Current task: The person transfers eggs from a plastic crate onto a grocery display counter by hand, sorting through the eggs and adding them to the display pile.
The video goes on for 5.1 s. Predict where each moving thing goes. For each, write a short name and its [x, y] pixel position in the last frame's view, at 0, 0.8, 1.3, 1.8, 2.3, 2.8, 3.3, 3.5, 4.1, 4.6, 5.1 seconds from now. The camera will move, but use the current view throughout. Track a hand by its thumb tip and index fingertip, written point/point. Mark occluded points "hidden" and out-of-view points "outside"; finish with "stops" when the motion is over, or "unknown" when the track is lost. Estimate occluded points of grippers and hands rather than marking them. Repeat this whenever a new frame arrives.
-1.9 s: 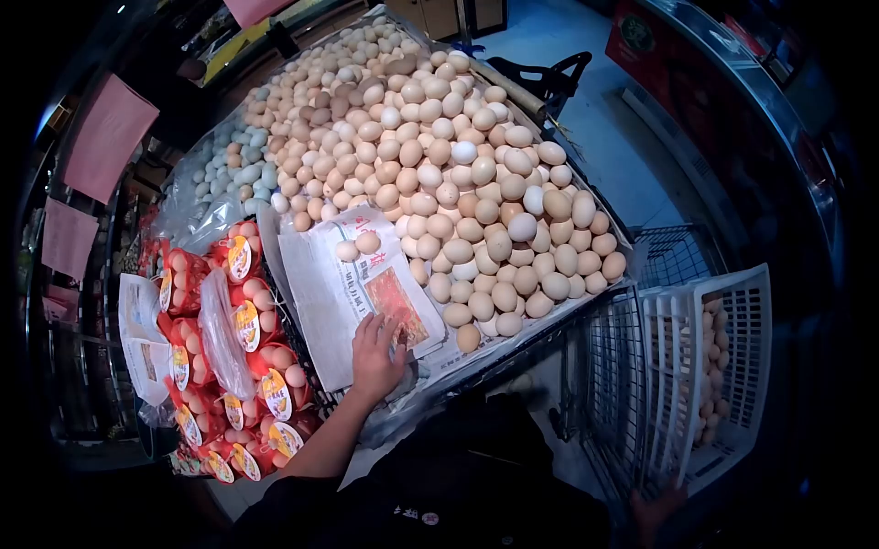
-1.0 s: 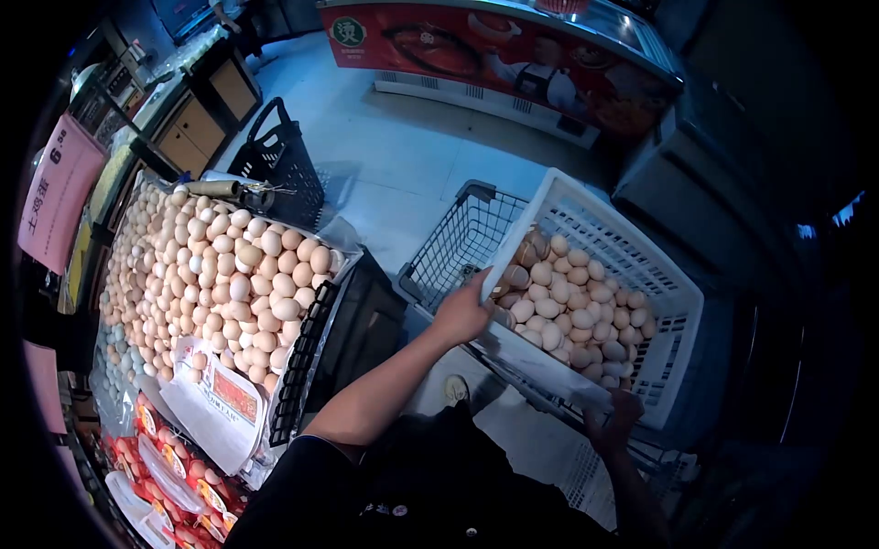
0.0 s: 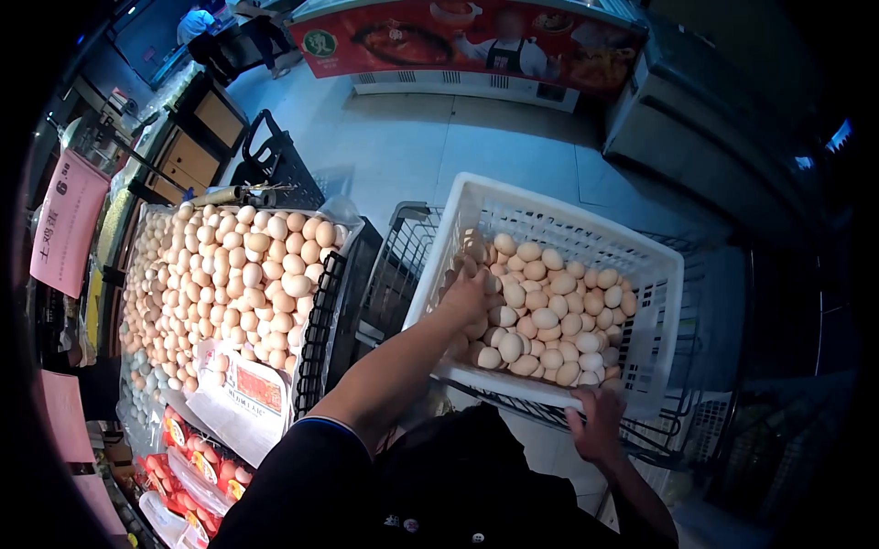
wire shopping cart: [536, 327] [521, 313] stops
handful of three eggs: hidden [476, 280] [489, 259] [412, 300] [220, 401] [241, 410] hidden hidden hidden hidden hidden
handful of three eggs: hidden hidden [561, 316] [559, 317] [352, 311] [258, 400] hidden hidden hidden hidden hidden
handful of three eggs: hidden hidden hidden hidden hidden hidden hidden hidden [516, 296] [520, 300] [480, 262]
left hand: [499, 303]/[481, 271] [499, 300]/[490, 275] [464, 231]/[502, 240] [366, 269]/[426, 268] [196, 399]/[213, 377] [247, 402]/[236, 401] [271, 323]/[242, 290] [512, 343]/[532, 287] [538, 317]/[537, 289] [536, 322]/[536, 291] [456, 227]/[507, 240]
right hand: [566, 415]/[575, 396] [539, 331]/[563, 310] [538, 330]/[560, 309] [534, 325]/[559, 314] [366, 246]/[326, 301] [267, 418]/[252, 399] [471, 300]/[485, 271] [535, 332]/[550, 292] [546, 311]/[554, 271] [550, 317]/[549, 284] [558, 326]/[555, 300]

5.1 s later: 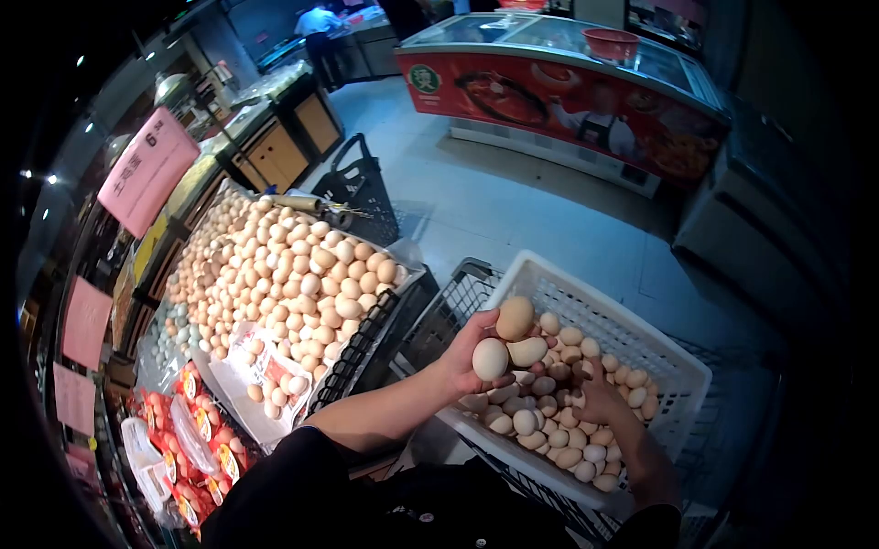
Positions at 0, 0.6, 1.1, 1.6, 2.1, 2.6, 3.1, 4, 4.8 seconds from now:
handful of three eggs: [510, 342] [407, 350] [306, 364] [249, 376] [251, 361] [270, 356] [274, 347] hidden hidden
handful of three eggs: [588, 390] [591, 399] [508, 357] [267, 399] [264, 365] hidden hidden hidden hidden
left hand: [497, 306]/[540, 329] [387, 319]/[423, 332] [281, 343]/[312, 344] [251, 373]/[246, 373] [262, 373]/[255, 357] [278, 362]/[276, 352] [285, 352]/[275, 347] [520, 425]/[553, 386] [496, 436]/[510, 409]
right hand: [574, 414]/[580, 388] [576, 408]/[575, 383] [566, 329]/[498, 329] [257, 416]/[266, 397] [259, 383]/[260, 363] [317, 369]/[318, 359] [431, 378]/[430, 375] [538, 451]/[560, 442] [518, 434]/[519, 408]

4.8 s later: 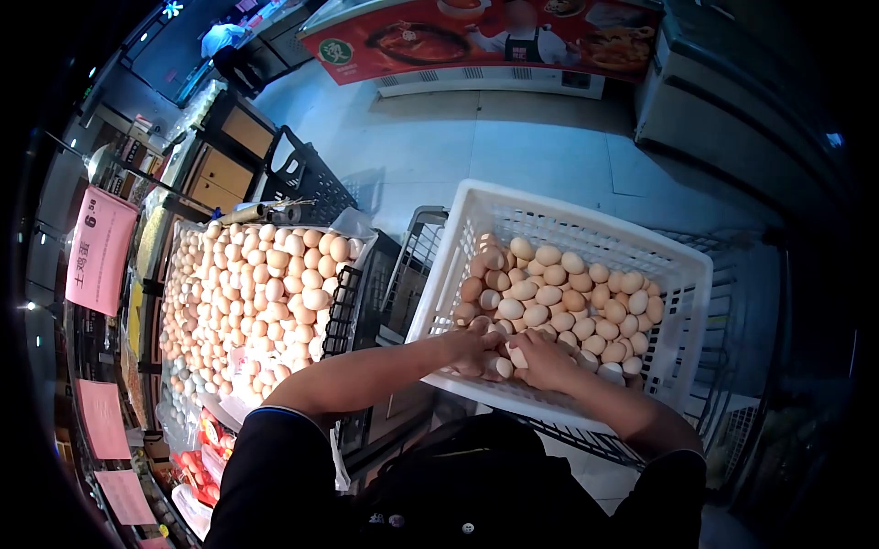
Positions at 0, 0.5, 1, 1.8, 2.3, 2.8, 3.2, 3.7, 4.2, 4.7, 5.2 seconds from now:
handful of four eggs: [486, 351] [491, 346] [490, 349] [489, 331] [250, 383] [241, 408] [240, 396] hidden hidden hidden hidden
handful of three eggs: [527, 357] [541, 363] [538, 361] [563, 337] [352, 355] [293, 421] [306, 419] hidden hidden hidden hidden
left hand: [498, 383]/[506, 350] [506, 374]/[502, 348] [499, 377]/[494, 352] [482, 370]/[506, 323] [228, 396]/[249, 364] [242, 405]/[244, 400] [247, 391]/[238, 393] [237, 383]/[222, 385] [517, 302]/[515, 252] [515, 301]/[513, 269] [529, 303]/[530, 276]
right hand: [522, 375]/[514, 347] [540, 379]/[531, 361] [548, 381]/[528, 370] [581, 332]/[556, 324] [357, 347]/[343, 339] [303, 436]/[295, 420] [319, 429]/[305, 421] [418, 381]/[423, 370] [606, 389]/[628, 363] [568, 393]/[598, 354] [567, 396]/[600, 356]

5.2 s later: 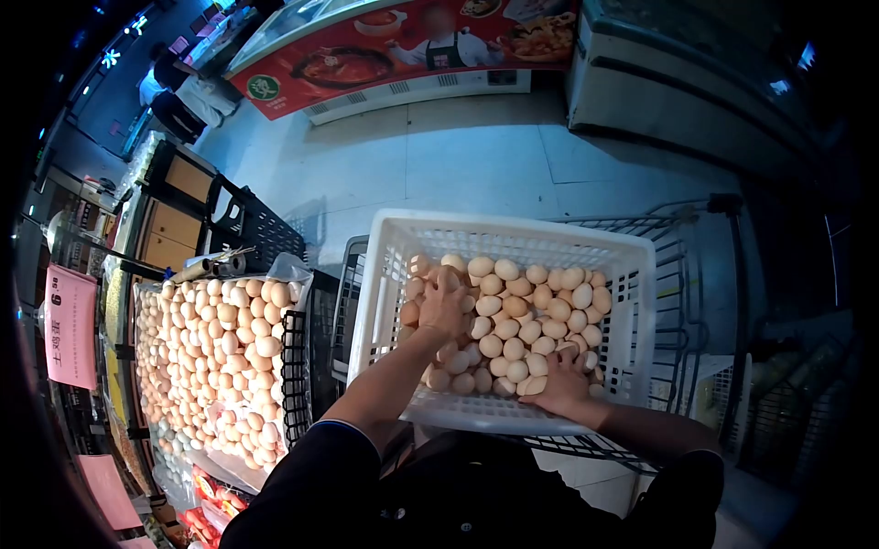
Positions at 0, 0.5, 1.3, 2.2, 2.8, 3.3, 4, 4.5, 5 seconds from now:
handful of three eggs: [448, 288] [445, 293] [450, 283] [240, 450] hidden hidden hidden hidden hidden
handful of three eggs: [552, 373] [551, 373] [552, 362] [267, 450] [255, 447] hidden hidden hidden hidden
handful of three eggs: hidden hidden hidden hidden hidden hidden hidden [527, 366] [562, 366]
left hand: [469, 317]/[466, 290] [469, 317]/[470, 287] [453, 262]/[466, 272] [238, 447]/[241, 449] [291, 486]/[279, 471] [264, 419]/[259, 407] [483, 362]/[490, 330] stops
right hand: [522, 402]/[551, 357] [527, 407]/[546, 363] [588, 313]/[532, 345] [280, 466]/[259, 443] [264, 461]/[250, 445] [545, 395]/[554, 394] [570, 403]/[578, 378] [503, 386]/[518, 358] [545, 383]/[552, 362]

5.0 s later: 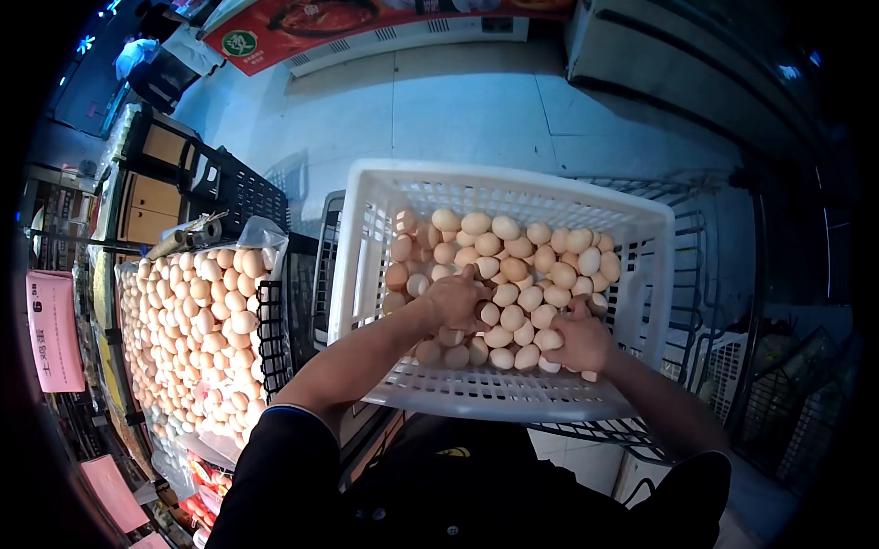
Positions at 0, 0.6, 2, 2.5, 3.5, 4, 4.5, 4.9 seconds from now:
handful of three eggs: [470, 296] [439, 268] [228, 437] hidden hidden hidden hidden hidden
handful of three eggs: [566, 340] [572, 347] [229, 400] hidden hidden hidden hidden hidden
handful of three eggs: hidden hidden hidden hidden [438, 353] [451, 342] [515, 317] [516, 320]
left hand: [486, 333]/[488, 299] [405, 217]/[463, 244] [237, 433]/[221, 429] [214, 399]/[178, 373] [422, 306]/[418, 293] [434, 317]/[438, 288] [415, 329]/[435, 299] [409, 315]/[430, 296]
right hand: [548, 359]/[555, 335] [556, 368]/[560, 336] [242, 418]/[226, 403] [433, 370]/[443, 364] [422, 365]/[433, 330] [431, 349]/[441, 336] [533, 268]/[498, 300] [536, 267]/[499, 301]

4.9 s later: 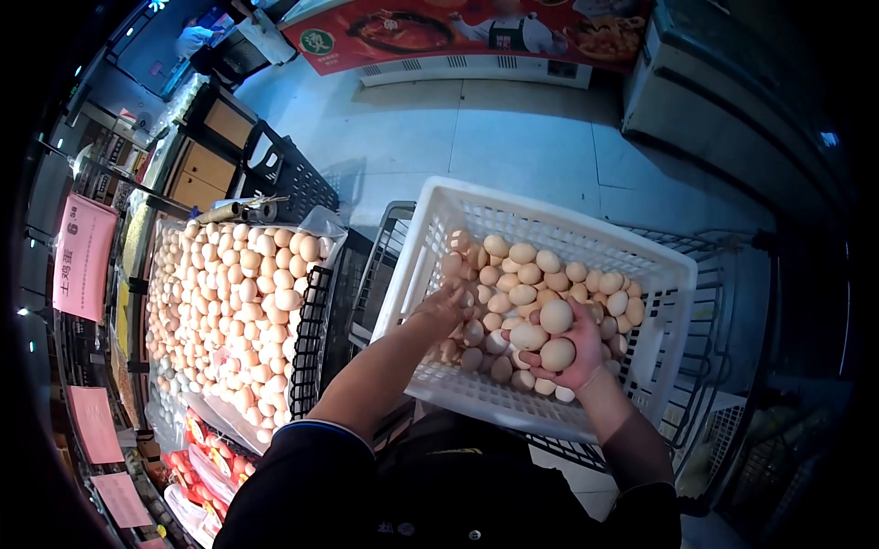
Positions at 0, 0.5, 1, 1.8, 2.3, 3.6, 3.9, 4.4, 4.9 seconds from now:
handful of three eggs: [548, 336] [548, 339] [547, 344] [552, 347] [559, 355] [274, 352] [245, 396] [262, 402] hidden
handful of four eggs: [456, 296] [456, 300] [452, 300] [452, 307] [454, 308] [242, 370] [217, 394] [221, 361] [238, 363]
left hand: [446, 325]/[468, 312] [457, 327]/[461, 316] [458, 331]/[467, 313] [450, 342]/[467, 313] [450, 338]/[467, 307] [221, 374]/[235, 339] [213, 385]/[211, 376] [238, 377]/[227, 355] [249, 369]/[241, 355]
right hand: [572, 294]/[537, 317] [573, 297]/[537, 319] [573, 304]/[537, 326] [583, 311]/[546, 330] [590, 320]/[550, 339] [255, 313]/[262, 337] [248, 417]/[246, 392] [267, 414]/[260, 405] [384, 368]/[384, 356]

